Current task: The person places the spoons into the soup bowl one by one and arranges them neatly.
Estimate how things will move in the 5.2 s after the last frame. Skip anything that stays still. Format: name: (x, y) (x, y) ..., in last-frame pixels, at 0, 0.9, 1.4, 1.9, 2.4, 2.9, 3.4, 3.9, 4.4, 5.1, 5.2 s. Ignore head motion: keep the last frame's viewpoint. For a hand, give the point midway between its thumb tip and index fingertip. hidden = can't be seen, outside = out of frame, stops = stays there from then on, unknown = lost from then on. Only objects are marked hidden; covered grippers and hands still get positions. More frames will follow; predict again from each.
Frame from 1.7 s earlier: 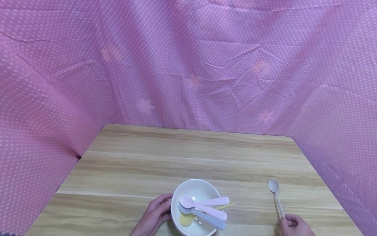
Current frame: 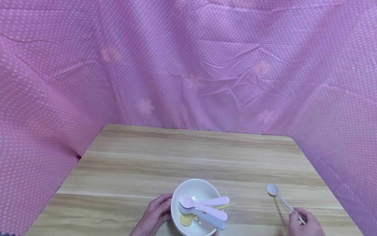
gray long-handled spoon: (286, 203) (280, 201) (273, 198) (267, 196) (258, 192) (249, 189) (241, 190) (236, 193) (228, 195) (213, 205) (212, 205)
right hand: (294, 210) (289, 206) (281, 203) (276, 200) (268, 196) (259, 193) (250, 194) (246, 195) (239, 198) (223, 207) (221, 207)

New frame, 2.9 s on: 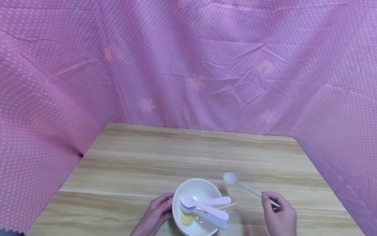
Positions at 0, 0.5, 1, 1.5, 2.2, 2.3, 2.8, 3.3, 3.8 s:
gray long-handled spoon: (250, 189) (242, 190) (237, 193) (230, 195) (215, 205) (214, 205) (210, 207) stops
right hand: (261, 194) (252, 194) (248, 195) (240, 198) (224, 207) (223, 207) stops

